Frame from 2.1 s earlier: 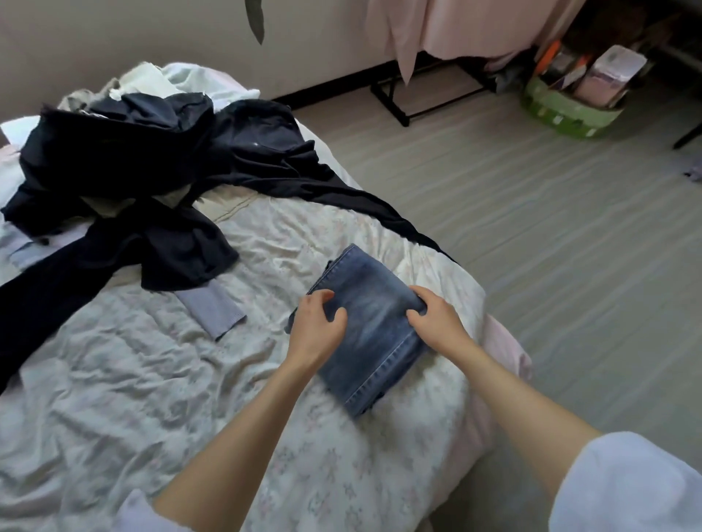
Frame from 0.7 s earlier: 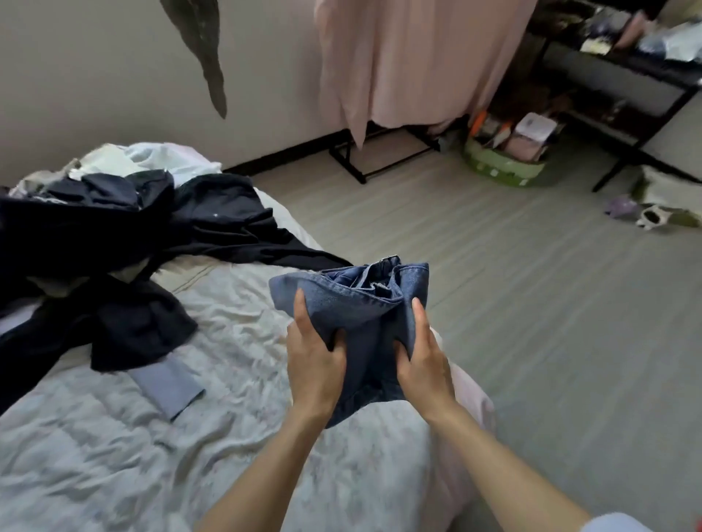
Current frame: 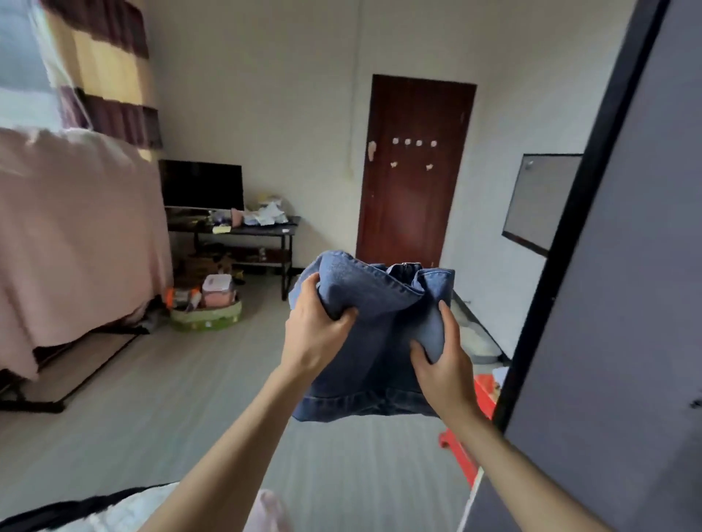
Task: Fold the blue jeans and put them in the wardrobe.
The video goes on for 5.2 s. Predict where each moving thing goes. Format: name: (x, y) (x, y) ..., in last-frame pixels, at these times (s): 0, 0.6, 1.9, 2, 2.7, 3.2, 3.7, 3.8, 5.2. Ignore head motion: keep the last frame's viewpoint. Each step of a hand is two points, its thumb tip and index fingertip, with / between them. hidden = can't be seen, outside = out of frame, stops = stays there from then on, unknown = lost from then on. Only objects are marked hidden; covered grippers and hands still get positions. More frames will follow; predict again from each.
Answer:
blue jeans: (375, 340) (681, 476) outside outside outside outside outside outside hidden
left hand: (354, 305)/(330, 273) outside outside outside outside outside outside outside (381, 343)/(373, 312)
right hand: (412, 342)/(439, 299) outside unknown

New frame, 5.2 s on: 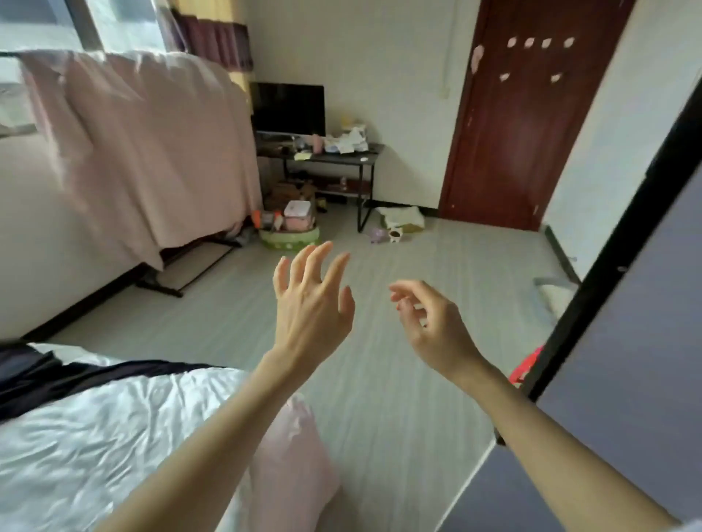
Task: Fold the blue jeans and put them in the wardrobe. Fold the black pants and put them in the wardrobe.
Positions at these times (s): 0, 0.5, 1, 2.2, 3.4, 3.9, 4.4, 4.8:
black pants: (60, 378) (60, 378) (60, 378) (19, 396) (31, 382) (46, 282) (36, 171) (67, 168)
left hand: (344, 292)/(343, 255) (226, 280)/(218, 262) (204, 240)/(191, 233) outside outside outside (17, 134)/outside (44, 130)/(20, 124)
right hand: (401, 298)/(388, 287) (279, 278)/(273, 284) (246, 236)/(242, 242) (7, 296)/outside outside (20, 203)/outside (13, 92)/outside (56, 105)/(39, 105)

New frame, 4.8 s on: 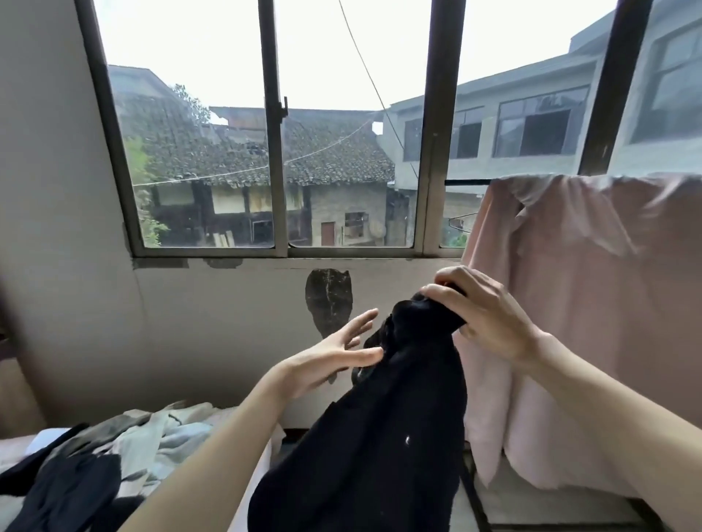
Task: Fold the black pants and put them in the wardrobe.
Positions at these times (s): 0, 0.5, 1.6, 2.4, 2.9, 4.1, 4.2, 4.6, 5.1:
black pants: (384, 439) (476, 490) (552, 470) (576, 521) (521, 496) (419, 470) (419, 469) (378, 468) outside
left hand: (388, 354)/(384, 308) (489, 382)/(489, 382) (469, 401)/(448, 397) (505, 390)/(489, 394) (536, 361)/(542, 369) (383, 390)/(390, 357) (394, 392)/(394, 380) (376, 381)/(371, 365) outside
right hand: (457, 295)/(428, 286) (575, 365)/(550, 354) (692, 354)/(677, 338) outside (607, 364)/(609, 371) (456, 320)/(443, 318) (457, 323)/(443, 319) (402, 310)/(390, 304) outside

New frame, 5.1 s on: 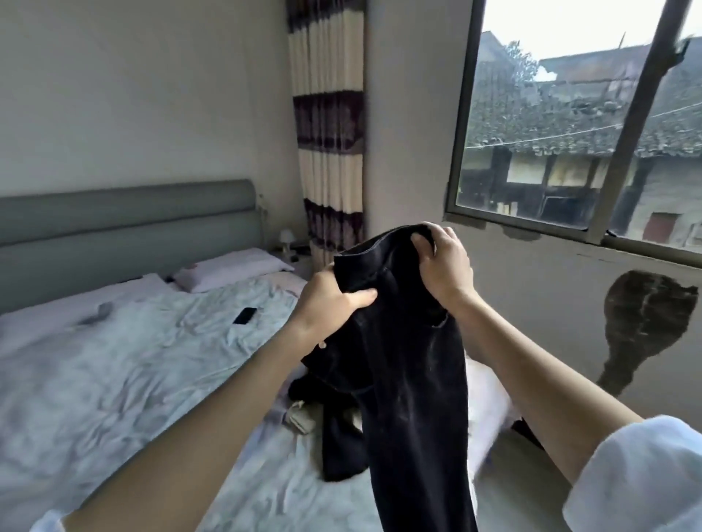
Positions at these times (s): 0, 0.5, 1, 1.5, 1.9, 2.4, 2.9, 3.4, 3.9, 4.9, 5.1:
black pants: (411, 384) (277, 473) (277, 473) (277, 473) (293, 485) (299, 489) (294, 485) (285, 478) (279, 476) (269, 455) (266, 461)
left hand: (377, 291)/(371, 276) (169, 346)/(148, 344) (229, 433)/(222, 422) outside/(335, 528) outside outside outside outside/(269, 525) outside (276, 454)/(299, 466) (266, 460)/(283, 476)
right hand: (416, 231)/(415, 223) (239, 328)/(248, 317) (270, 430)/(270, 423) outside outside outside outside outside outside outside/(297, 511) (299, 522)/(301, 504)

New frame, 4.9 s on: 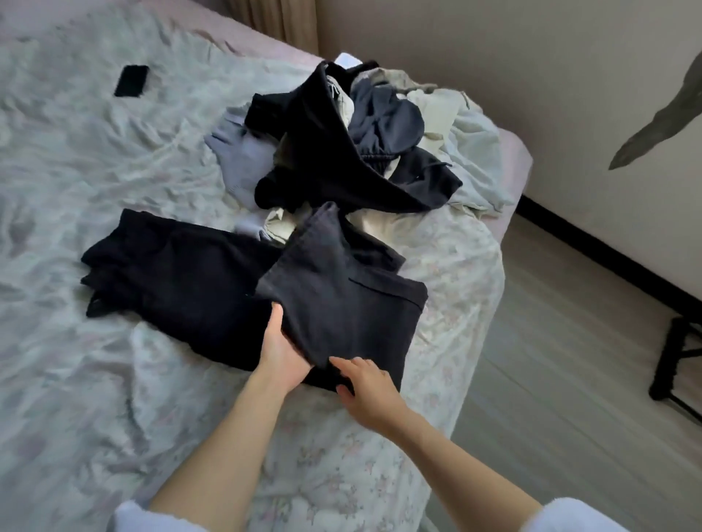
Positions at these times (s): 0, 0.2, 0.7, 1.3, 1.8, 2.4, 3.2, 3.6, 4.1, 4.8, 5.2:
black pants: (269, 296) (267, 302) (265, 303) (267, 300) (213, 278) (208, 292) (205, 288) (213, 290) (300, 405) (275, 353) (278, 354)
left hand: (280, 295)/(318, 301) (266, 303)/(295, 313) (259, 295)/(255, 287) (215, 305)/(223, 304) (56, 256)/(61, 261) (269, 325)/(252, 305) (296, 362)/(283, 336) (280, 358)/(278, 340) (344, 498)/(349, 486) (177, 335)/(173, 336) (236, 354)/(191, 381)
right hand: (340, 378)/(330, 352) (336, 362)/(330, 339) (315, 272)/(315, 251) (278, 239)/(283, 237) (155, 183)/(156, 182) (286, 278)/(268, 264) (344, 300)/(309, 282) (342, 292)/(305, 283) (427, 452)/(425, 435) (255, 280)/(252, 269) (302, 314)/(317, 275)

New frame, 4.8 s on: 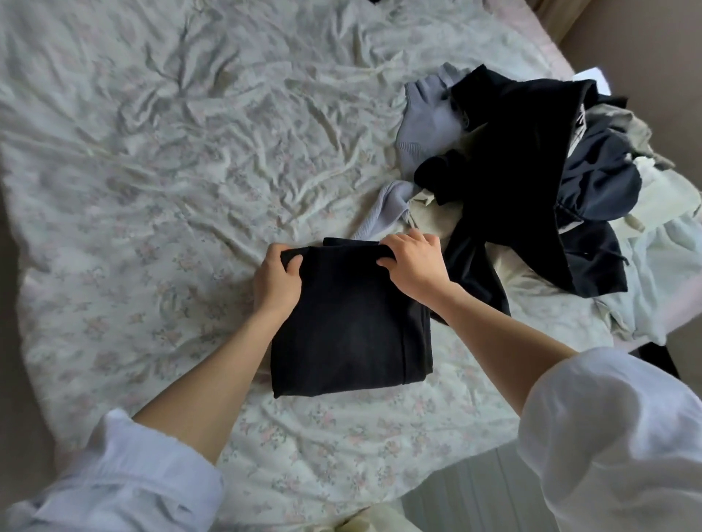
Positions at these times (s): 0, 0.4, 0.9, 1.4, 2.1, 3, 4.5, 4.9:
black pants: (351, 320) (350, 320) (348, 318) (197, 298) hidden hidden hidden hidden
left hand: (293, 253)/(288, 250) (321, 297)/(273, 289) (320, 302)/(291, 297) (111, 285)/(47, 277) unknown
right hand: (379, 252)/(382, 239) (391, 303)/(425, 278) (392, 304)/(411, 283) (237, 266)/(270, 205) unknown

